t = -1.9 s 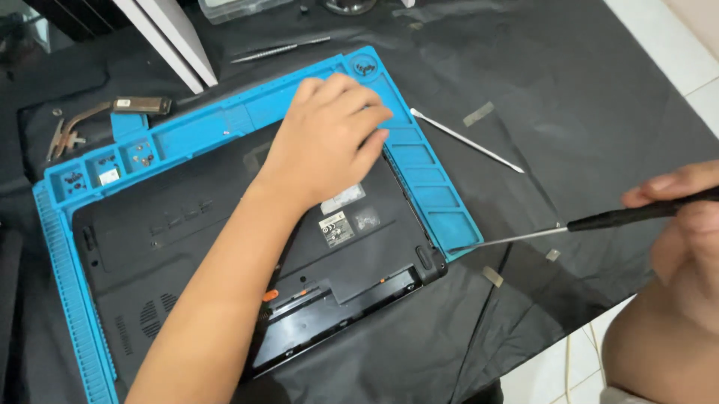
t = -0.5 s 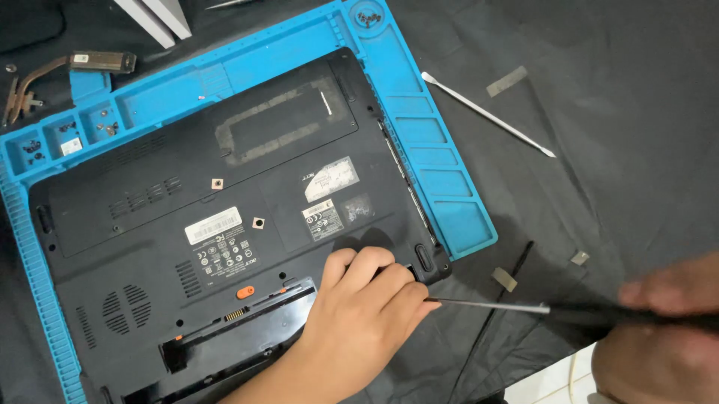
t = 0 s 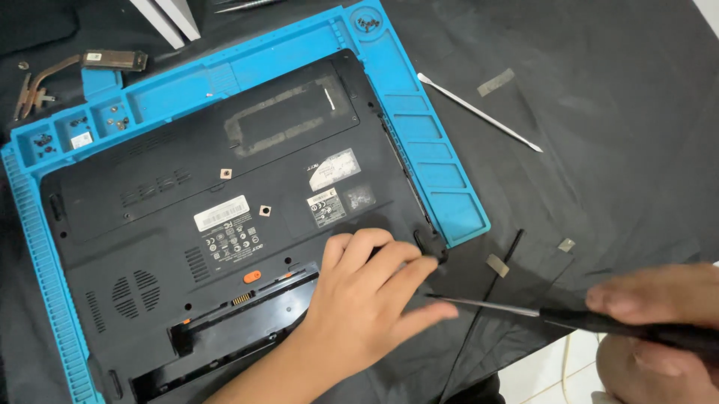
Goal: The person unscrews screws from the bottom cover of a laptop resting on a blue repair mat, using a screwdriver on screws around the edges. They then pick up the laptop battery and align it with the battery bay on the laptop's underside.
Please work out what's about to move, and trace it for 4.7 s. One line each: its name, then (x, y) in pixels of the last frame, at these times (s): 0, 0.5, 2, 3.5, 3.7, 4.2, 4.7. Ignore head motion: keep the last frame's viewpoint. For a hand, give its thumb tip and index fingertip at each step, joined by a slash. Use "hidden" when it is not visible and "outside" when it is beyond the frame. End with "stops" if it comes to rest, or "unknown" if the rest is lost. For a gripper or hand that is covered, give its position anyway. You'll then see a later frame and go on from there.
black screwdriver with blue cap: (579, 320) (593, 262) (539, 269) (526, 298) (530, 275) (556, 275) (553, 287)
small black screw: (430, 295) (447, 255) hidden hidden hidden hidden hidden
left hand: (446, 307)/(431, 269) (434, 291)/(429, 244) (429, 291)/(426, 238) (425, 288)/(431, 240) (426, 288)/(432, 239) (428, 290)/(434, 244) (432, 293)/(437, 245)
right hand: (653, 317)/(612, 302) (640, 268)/(630, 266) (539, 276)/(569, 207) (530, 305)/(524, 257) (488, 275)/(502, 209) (526, 268)/(550, 202) (513, 278)/(543, 217)

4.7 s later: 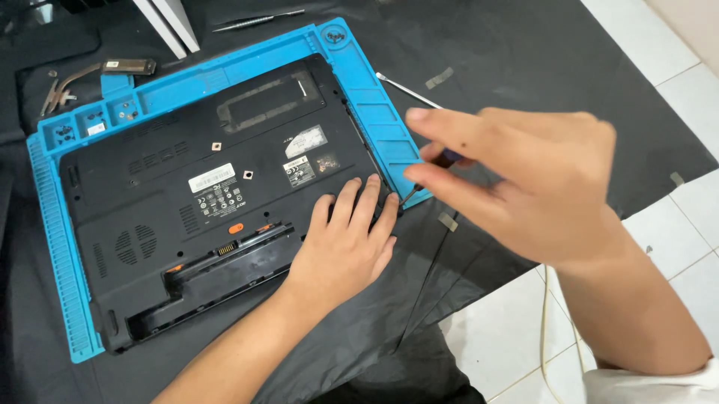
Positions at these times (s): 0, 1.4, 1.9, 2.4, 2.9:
black screwdriver with blue cap: (440, 163) (448, 118) (479, 53) stops
left hand: (391, 242)/(390, 196) (387, 250)/(371, 192) (326, 22)/(339, 15) (328, 23)/(329, 28) (334, 22)/(331, 13)
right hand: (419, 168)/(419, 103) (474, 82)/(486, 23) outside outside (526, 4)/outside

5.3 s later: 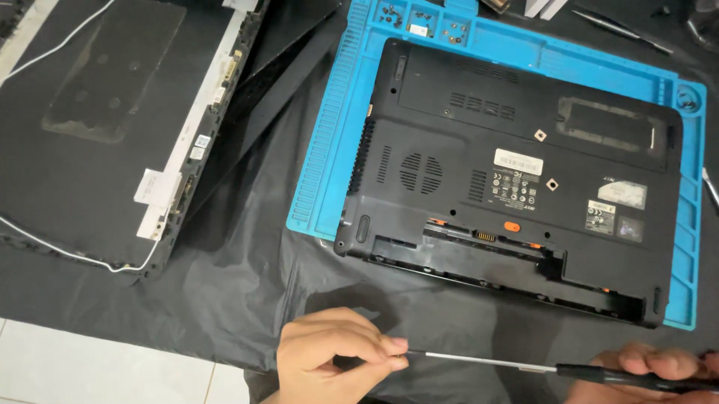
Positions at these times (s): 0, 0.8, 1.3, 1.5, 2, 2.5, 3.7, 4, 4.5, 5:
black screwdriver with blue cap: (573, 371) (575, 383) (573, 356) (555, 318) (362, 286) (370, 277) (411, 319) (399, 321) (409, 323) (412, 328)
small black screw: (404, 355) (406, 350) (354, 331) (329, 321) (252, 293) (257, 290) (271, 333) (269, 333) (271, 329) (277, 327)
left hand: (402, 359)/(379, 357) (403, 352)/(382, 355) (395, 383)/(368, 345) (337, 368)/(283, 299) (325, 347)/(284, 271) (327, 347)/(292, 271) (292, 327)/(283, 316) stops
right hand: (705, 391)/(686, 383) (695, 388)/(678, 357) (696, 383)/outside (671, 357)/(669, 326) (412, 292)/(450, 218) (416, 281)/(443, 211) (486, 333)/(548, 228) (463, 330)/(516, 250) (482, 335)/(537, 253) (468, 342)/(506, 249)

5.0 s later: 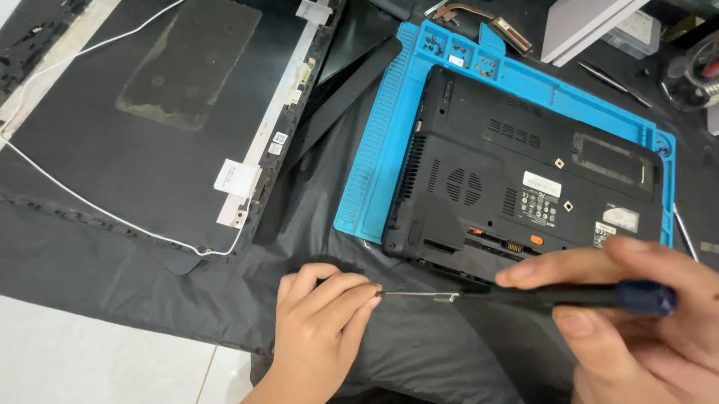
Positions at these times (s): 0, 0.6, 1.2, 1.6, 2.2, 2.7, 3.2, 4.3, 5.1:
black screwdriver with blue cap: (519, 296) (515, 292) (511, 227) (491, 225) (462, 240) (447, 232) (453, 238) (462, 241) (475, 244)
small black screw: (380, 293) (377, 298) (390, 250) (388, 250) hidden hidden hidden hidden hidden
left hand: (375, 299)/(375, 287) (374, 301)/(374, 291) (404, 331)/(372, 250) (404, 329)/(374, 250) (403, 328)/(377, 249) (400, 322)/(377, 249) (400, 317)/(376, 246) stops
right hand: (570, 308)/(621, 234) (557, 297)/(627, 223) (560, 230)/(633, 163) (531, 224)/(591, 156) (487, 217)/(526, 160) (457, 223)/(489, 160) (438, 242)/(464, 163) (454, 235)/(483, 160) (467, 240)/(502, 169)

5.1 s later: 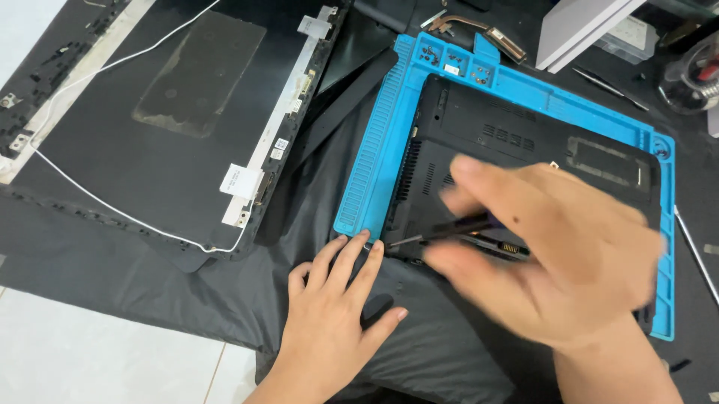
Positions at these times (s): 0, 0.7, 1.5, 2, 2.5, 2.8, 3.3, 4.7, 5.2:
black screwdriver with blue cap: (452, 229) (450, 241) (528, 237) (701, 232) outside outside outside outside outside
left hand: (399, 312)/(375, 244) (399, 313)/(376, 245) (392, 301)/(384, 245) (401, 302)/(392, 236) (491, 282)/(497, 238) (691, 222)/(694, 206) (691, 172)/(705, 170) (699, 170)/(693, 167) outside
right hand: (446, 227)/(470, 159) (421, 242)/(438, 192) (555, 215)/(610, 171) unknown

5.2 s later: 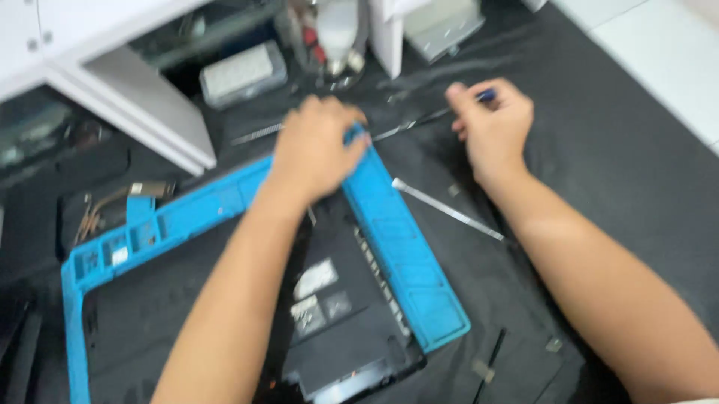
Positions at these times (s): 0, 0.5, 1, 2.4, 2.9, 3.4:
black screwdriver with blue cap: (435, 116) (422, 135) stops
left hand: (364, 142)/(358, 129) (401, 174)/(390, 150) (398, 180)/(390, 147) outside outside outside
right hand: (455, 92)/(464, 99) (474, 79)/(491, 67) outside outside/(374, 366) outside/(321, 387) outside/(324, 383)

